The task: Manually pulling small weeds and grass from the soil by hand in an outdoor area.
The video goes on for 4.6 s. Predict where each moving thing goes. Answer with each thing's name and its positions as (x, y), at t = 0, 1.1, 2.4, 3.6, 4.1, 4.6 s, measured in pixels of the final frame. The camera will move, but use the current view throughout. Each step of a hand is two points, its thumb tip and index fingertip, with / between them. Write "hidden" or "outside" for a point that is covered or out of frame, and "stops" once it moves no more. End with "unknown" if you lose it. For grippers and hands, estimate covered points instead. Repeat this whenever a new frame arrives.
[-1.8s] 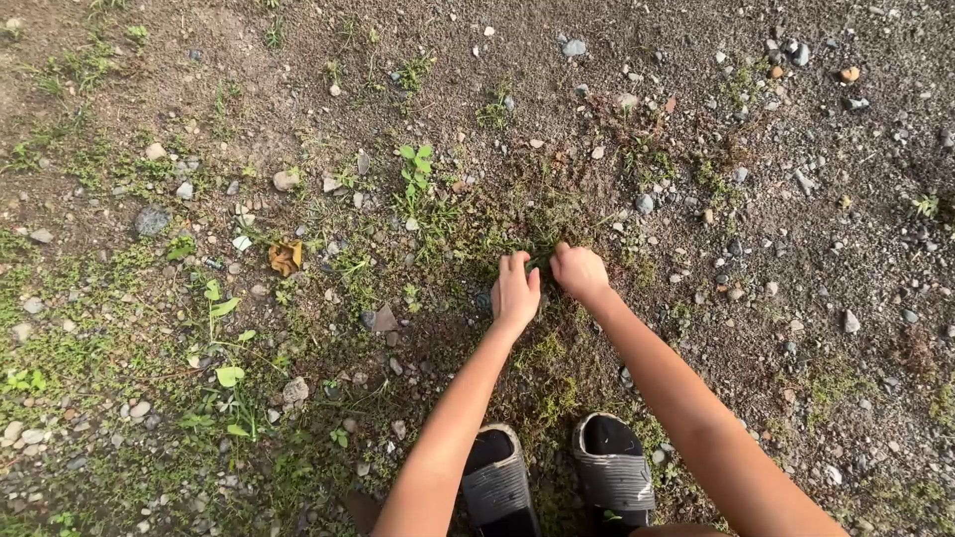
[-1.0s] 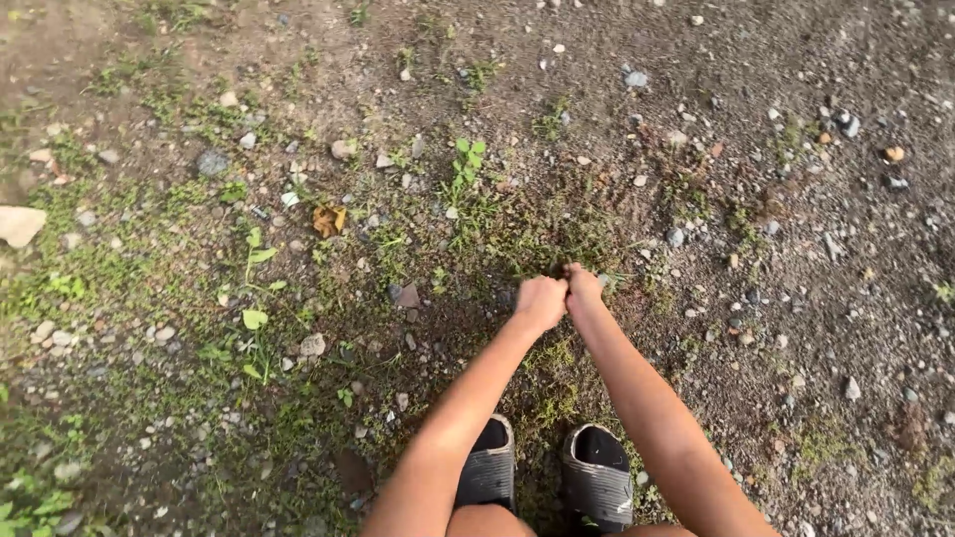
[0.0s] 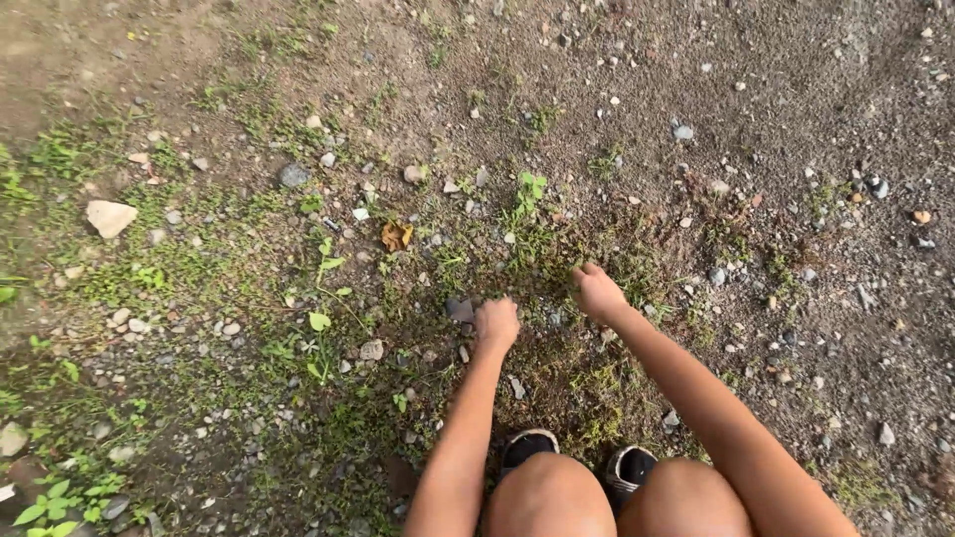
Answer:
left hand: (516, 308)/(510, 317) (543, 245)/(545, 234) (537, 280)/(530, 262) (543, 275)/(535, 242) (523, 260)/(522, 264) (502, 270)/(504, 257)
right hand: (574, 298)/(573, 278) (557, 277)/(573, 271) (563, 264)/(562, 263) (590, 282)/(587, 280) (567, 259)/(569, 238) (525, 274)/(529, 246)

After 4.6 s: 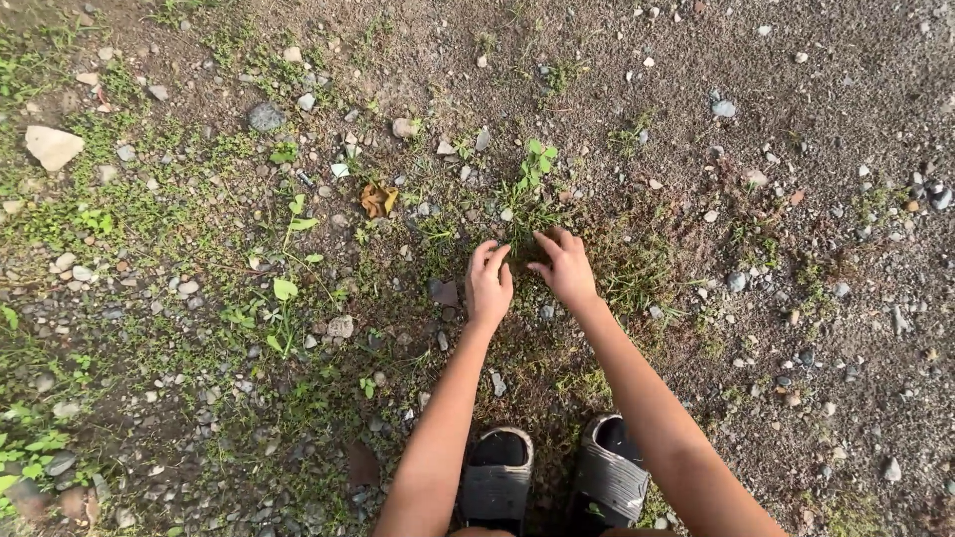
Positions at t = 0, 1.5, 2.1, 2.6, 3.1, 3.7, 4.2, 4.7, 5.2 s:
broad-leaved vine weed: (289, 261) (289, 261) (289, 261) (289, 261) (289, 261) (289, 261) (289, 261) (289, 261) (291, 284)
left hand: (503, 263)/(507, 248) (470, 274)/(469, 258) (467, 231)/(439, 236) (456, 233)/(458, 249) (454, 237)/(458, 255) (453, 278)/(442, 257) (459, 270)/(461, 265) (465, 288)/(465, 289) (346, 310)/(342, 304)
right hand: (529, 267)/(537, 235) (524, 297)/(527, 297) (543, 302)/(541, 295) (541, 289)/(539, 284) (482, 252)/(452, 225) (481, 247)/(484, 245) (503, 256)/(507, 239) (486, 272)/(485, 271) (503, 279)/(502, 279)

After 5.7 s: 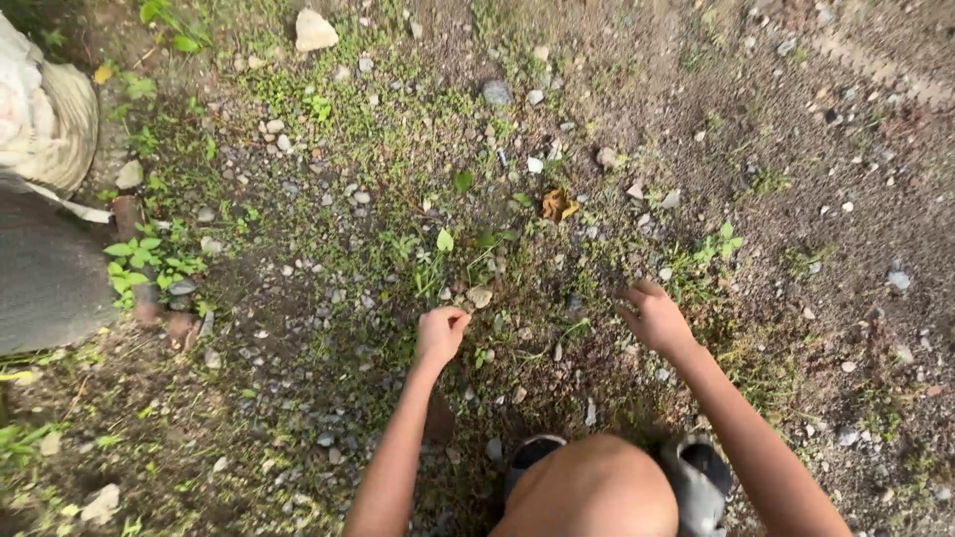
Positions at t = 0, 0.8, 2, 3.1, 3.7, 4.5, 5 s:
left hand: (470, 316)/(467, 318) (489, 365)/(484, 355) (496, 307)/(494, 297) (501, 362)/(501, 363) (466, 355)/(453, 331) (467, 342)/(470, 338) (463, 339)/(458, 312)
right hand: (616, 310)/(618, 298) (529, 320)/(533, 319) (603, 271)/(603, 263) (501, 343)/(503, 348) (544, 308)/(555, 298) (481, 338)/(476, 336) (480, 349)/(470, 335)

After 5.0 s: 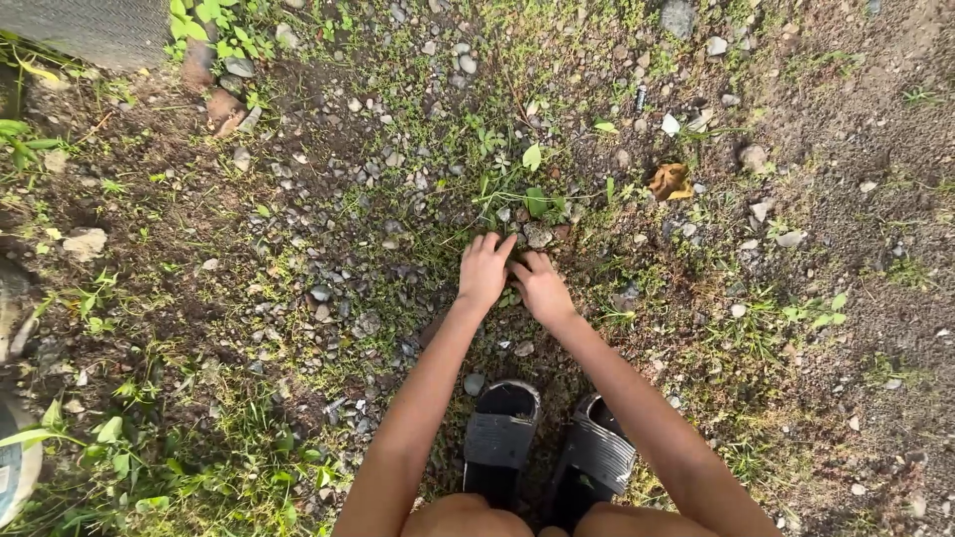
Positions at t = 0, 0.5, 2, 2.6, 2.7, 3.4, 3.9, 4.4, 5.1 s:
broad-leaved vine weed: (528, 192) (528, 192) (528, 192) (528, 192) (528, 192) (528, 192) (515, 200) (391, 275) (372, 276)
speckled beige stone: (537, 236) (537, 236) (537, 236) (537, 236) (537, 236) (537, 236) (537, 236) (557, 229) (686, 285)
left hand: (503, 268)/(513, 239) (507, 292)/(505, 271) (487, 283)/(490, 277) (502, 285)/(499, 270) (507, 292)/(498, 271) (514, 297)/(509, 291) (508, 217)/(505, 206) (335, 314)/(326, 315) (511, 273)/(510, 250)
right hand: (516, 286)/(513, 268) (531, 274)/(531, 273) (519, 280)/(529, 276) (633, 283)/(648, 279) (589, 283)/(598, 274) (536, 250)/(541, 250) (650, 266)/(655, 251) (554, 242)/(554, 220) (591, 236)/(598, 205)

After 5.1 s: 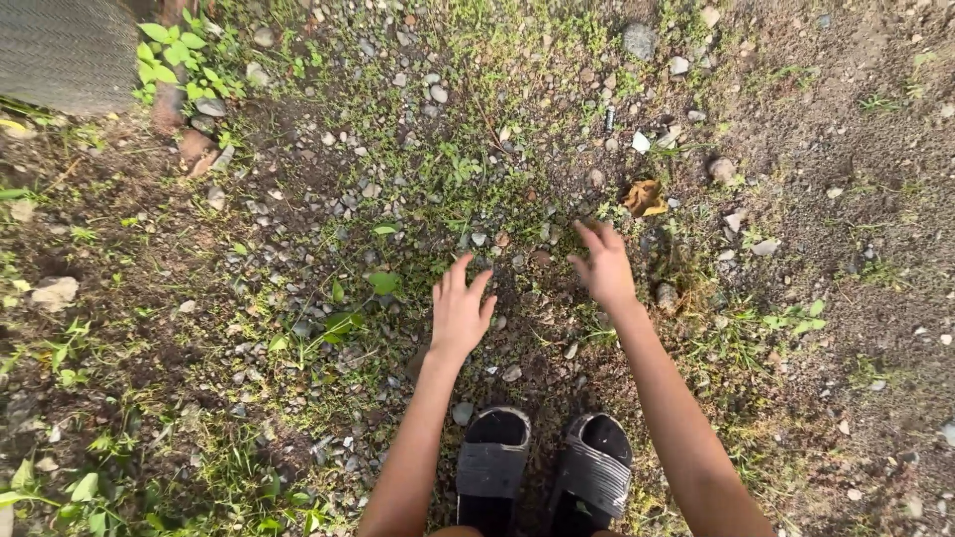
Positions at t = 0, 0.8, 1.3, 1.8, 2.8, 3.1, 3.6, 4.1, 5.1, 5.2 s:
left hand: (492, 297)/(490, 275) (478, 297)/(478, 281) (539, 242)/(538, 220) (526, 251)/(529, 250) (557, 328)/(555, 307) (539, 318)/(540, 303) (521, 237)/(519, 230) (517, 256)/(512, 255) (437, 251)/(442, 244) (449, 235)/(452, 229)
right hand: (570, 254)/(575, 223) (575, 251)/(577, 250) (659, 280)/(674, 262) (585, 245)/(587, 222) (578, 259)/(582, 234) (604, 253)/(606, 254) (649, 281)/(656, 265) (597, 277)/(600, 263) (517, 175)/(516, 167) (518, 174)/(514, 156)

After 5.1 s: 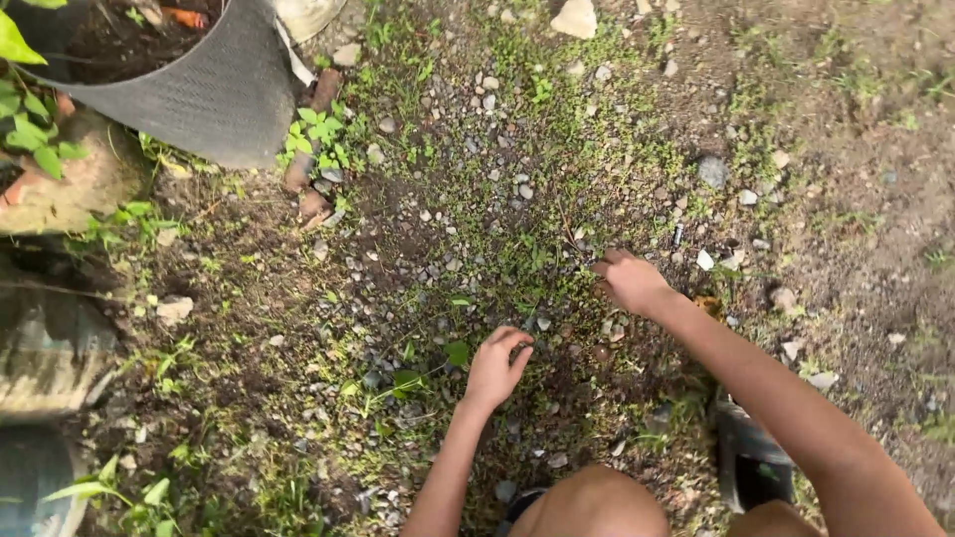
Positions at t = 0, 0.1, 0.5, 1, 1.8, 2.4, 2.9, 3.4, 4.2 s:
left hand: (529, 350)/(533, 343) (540, 337)/(542, 331) (535, 344)/(532, 337) (544, 392)/(530, 378) (544, 381)/(531, 375) (498, 400)/(497, 401) (519, 403)/(496, 395) (554, 402)/(546, 400) (534, 405)/(504, 391)
right hand: (600, 287)/(599, 278) (601, 284)/(598, 267) (586, 290)/(579, 280) (593, 281)/(593, 279) (544, 348)/(528, 338) (519, 343)/(513, 339) (546, 390)/(532, 379) (550, 370)/(554, 370) (525, 348)/(525, 345)

